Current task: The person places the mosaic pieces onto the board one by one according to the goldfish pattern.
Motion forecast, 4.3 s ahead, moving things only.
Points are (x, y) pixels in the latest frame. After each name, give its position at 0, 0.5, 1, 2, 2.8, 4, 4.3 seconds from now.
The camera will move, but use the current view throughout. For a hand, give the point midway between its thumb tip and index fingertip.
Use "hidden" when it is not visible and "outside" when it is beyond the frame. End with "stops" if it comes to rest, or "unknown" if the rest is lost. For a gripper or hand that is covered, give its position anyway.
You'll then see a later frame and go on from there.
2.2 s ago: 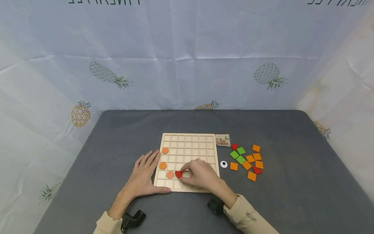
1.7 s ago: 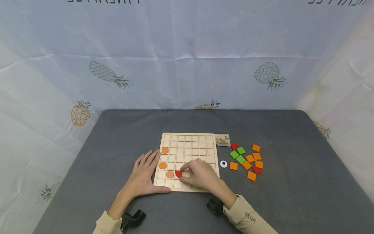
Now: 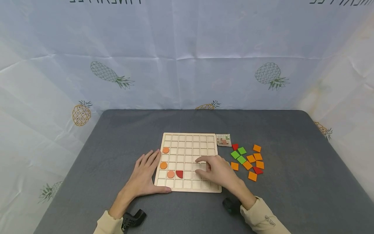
round white eye tile: (225, 164) (224, 164) (224, 164) (224, 164) (215, 159) (182, 165) (180, 166)
right hand: (195, 169) (211, 166) (224, 165) (224, 167) (213, 162) (181, 167) (178, 169)

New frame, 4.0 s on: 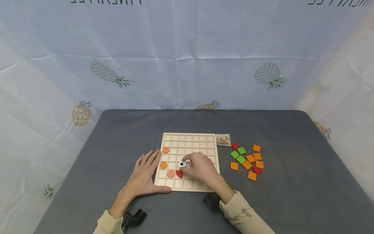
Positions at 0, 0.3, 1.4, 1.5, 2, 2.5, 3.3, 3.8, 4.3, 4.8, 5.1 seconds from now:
right hand: (180, 167) (178, 169) (177, 168) (177, 168) (182, 168) (199, 168) (225, 167) (232, 169) stops

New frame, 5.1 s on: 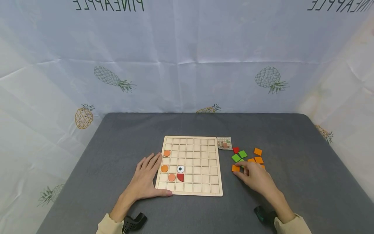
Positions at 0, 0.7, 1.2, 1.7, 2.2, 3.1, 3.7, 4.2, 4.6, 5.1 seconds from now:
orange square tile: (236, 168) (225, 159) (202, 157) (186, 159) (182, 160) stops
right hand: (235, 172) (224, 163) (200, 160) (183, 161) (180, 162) (179, 162) (179, 162) (184, 159) (212, 150) (235, 149)

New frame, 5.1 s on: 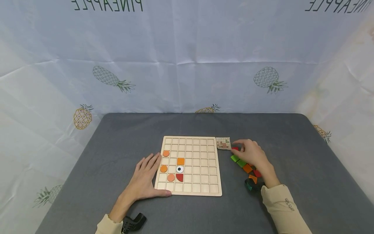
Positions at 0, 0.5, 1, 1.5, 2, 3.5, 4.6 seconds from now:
red quarter-circle tile: (236, 149) (235, 149) (235, 149) (235, 148) (235, 148) (237, 147) (203, 146)
right hand: (234, 149) (236, 151) (237, 152) (237, 153) (237, 150) (238, 148) (201, 148)

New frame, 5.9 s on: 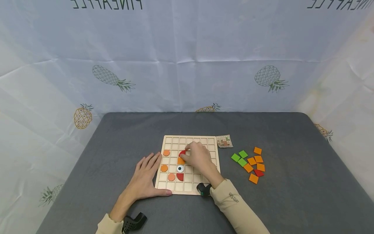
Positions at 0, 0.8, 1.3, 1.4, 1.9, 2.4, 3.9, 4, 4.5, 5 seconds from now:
orange square tile: (248, 168) (248, 168) (248, 168) (248, 168) hidden hidden (249, 167) (249, 168) (248, 167) (237, 162)
right hand: (181, 155) (182, 155) (191, 156) (195, 156) (222, 155) (235, 156) (251, 174) (251, 174) (252, 174) (239, 166)

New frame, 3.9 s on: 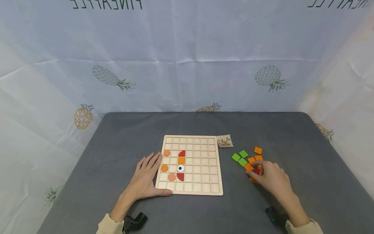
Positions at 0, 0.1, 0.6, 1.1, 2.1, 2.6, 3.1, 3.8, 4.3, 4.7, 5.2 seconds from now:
orange square tile: (249, 167) (249, 167) (249, 167) (237, 162) (192, 158) (191, 160) stops
right hand: (251, 173) (252, 174) (252, 174) (239, 166) (193, 161) (190, 162) (189, 162) (200, 161) (221, 168) (242, 173) (252, 180)

